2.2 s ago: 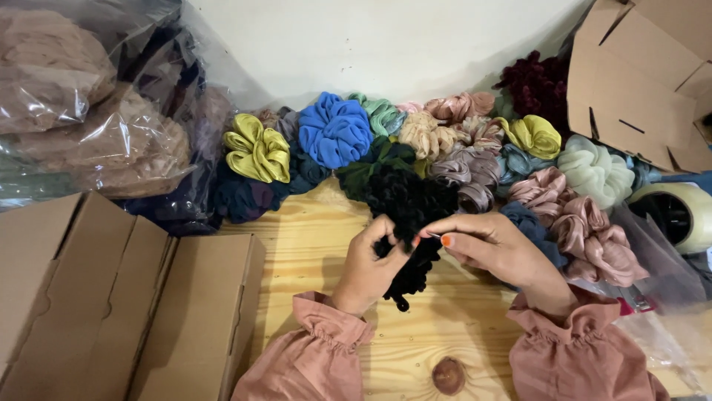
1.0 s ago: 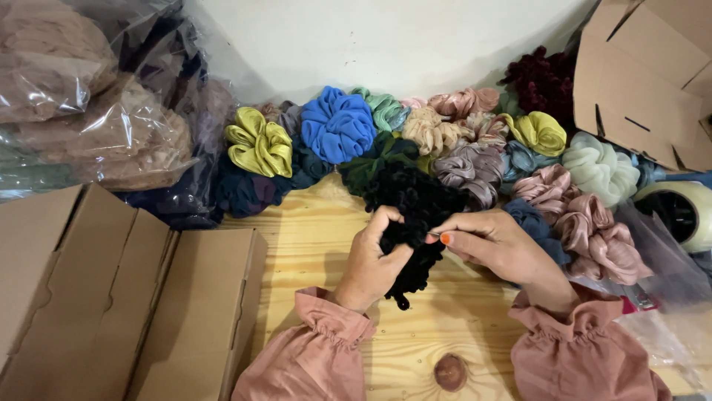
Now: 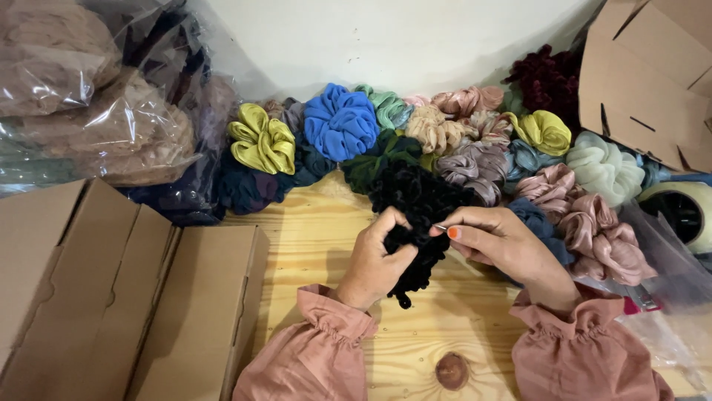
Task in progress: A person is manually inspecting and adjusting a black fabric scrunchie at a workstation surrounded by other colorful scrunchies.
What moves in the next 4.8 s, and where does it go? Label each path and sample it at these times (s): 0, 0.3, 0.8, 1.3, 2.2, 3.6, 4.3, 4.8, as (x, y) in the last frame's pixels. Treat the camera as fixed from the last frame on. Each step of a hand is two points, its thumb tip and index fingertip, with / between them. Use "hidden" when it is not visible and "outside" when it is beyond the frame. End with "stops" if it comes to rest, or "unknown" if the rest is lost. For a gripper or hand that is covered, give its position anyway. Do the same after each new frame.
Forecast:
left hand: (410, 244)/(409, 229) (413, 245)/(413, 230) (412, 246)/(412, 231) (422, 238)/(410, 230) (423, 246)/(411, 231) (421, 247)/(411, 230) (415, 247)/(409, 229) (408, 233)/(397, 214)

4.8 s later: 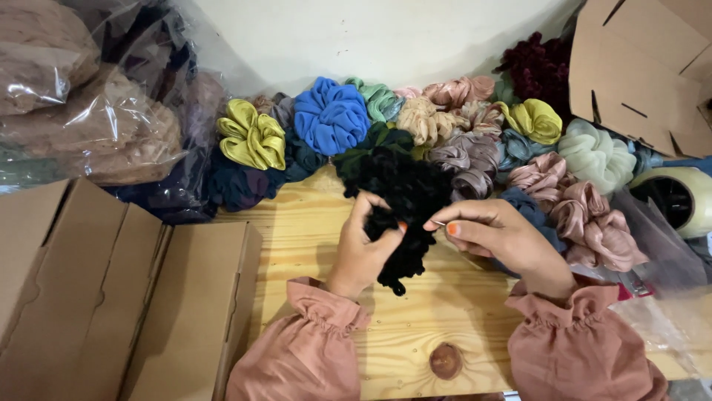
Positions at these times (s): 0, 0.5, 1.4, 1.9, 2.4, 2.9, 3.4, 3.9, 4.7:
black ruffled scrunchie: (402, 217) (384, 202) (401, 219) (399, 229) (402, 229) stops
small metal tool: (441, 224) (421, 276) (419, 216) (412, 222) (420, 225) (427, 218) (434, 217) (431, 223) (440, 225)
left hand: (400, 225)/(388, 207) (364, 201)/(346, 189) (381, 199)/(379, 181) (377, 205)/(376, 184) (384, 202)/(383, 182) (391, 230)/(386, 209) (392, 239)/(389, 205) (405, 221)/(398, 199) (401, 231)/(391, 202)
right hand: (449, 228)/(431, 227) (425, 288)/(413, 277) (427, 222)/(412, 222) (419, 224)/(403, 224) (429, 227)/(410, 226) (435, 221)/(413, 221) (442, 218)/(423, 220) (436, 221)/(427, 241) (446, 226)/(428, 227)

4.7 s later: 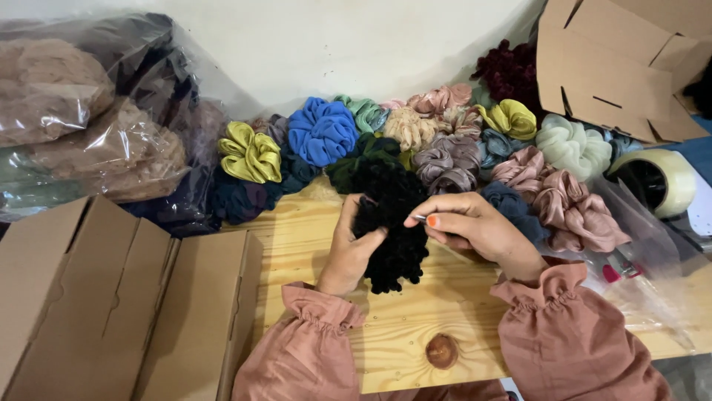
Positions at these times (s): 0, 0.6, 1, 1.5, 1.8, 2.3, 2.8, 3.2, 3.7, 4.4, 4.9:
left hand: (388, 228)/(375, 202) (388, 236)/(386, 215) (387, 238)/(382, 223) (392, 227)/(385, 214) (386, 216)/(381, 207) (387, 228)/(379, 208) (394, 224)/(384, 209) stops

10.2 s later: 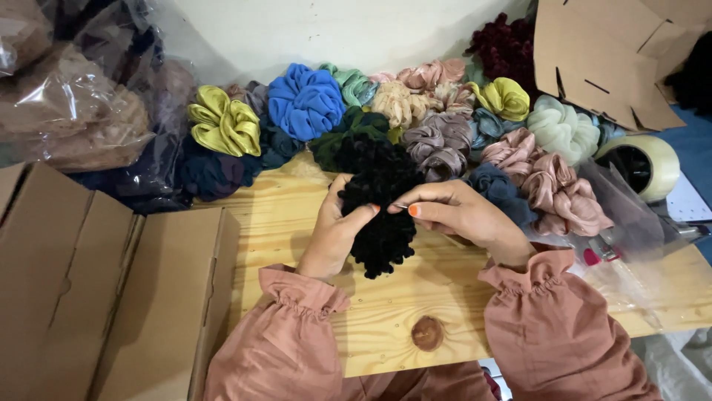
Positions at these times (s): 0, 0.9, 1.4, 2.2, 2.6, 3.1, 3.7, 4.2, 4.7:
small metal tool: (403, 206) (404, 207) (405, 206) (406, 206) (408, 204) (423, 197) (403, 218) (404, 209) (405, 206)
left hand: (378, 206)/(369, 187) (384, 201)/(373, 191) (376, 210)/(371, 180) (380, 215)/(379, 204) (384, 212)/(378, 205) (379, 205)/(371, 201) (380, 199)/(365, 193) (375, 207)/(360, 186) (373, 210)/(371, 180)
right hand: (415, 209)/(397, 206) (413, 209)/(419, 224) (410, 211)/(426, 230) (417, 206)/(400, 206) (417, 207)/(402, 206) (429, 201)/(413, 198) (418, 221)/(399, 214) (414, 210)/(398, 210) (416, 209)/(398, 204)

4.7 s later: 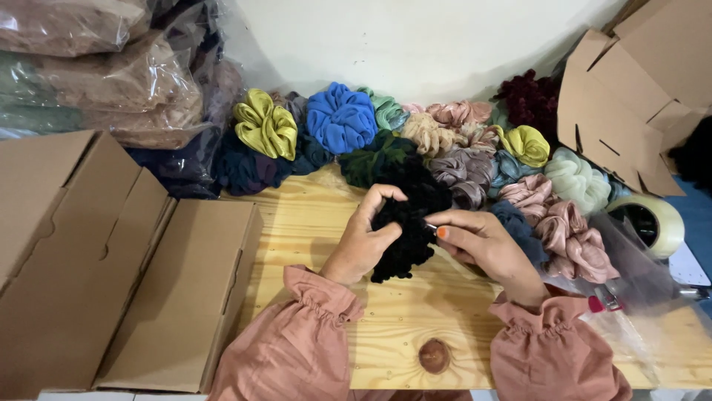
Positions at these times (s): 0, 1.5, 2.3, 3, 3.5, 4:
left hand: (401, 226)/(404, 198) (406, 222)/(391, 208) (402, 218)/(392, 197) (411, 220)/(400, 203) stops
right hand: (442, 231)/(425, 224) (440, 230)/(425, 231) (439, 226)/(425, 230) (436, 227)/(436, 243) (437, 230)/(437, 243) (433, 231)/(440, 250)

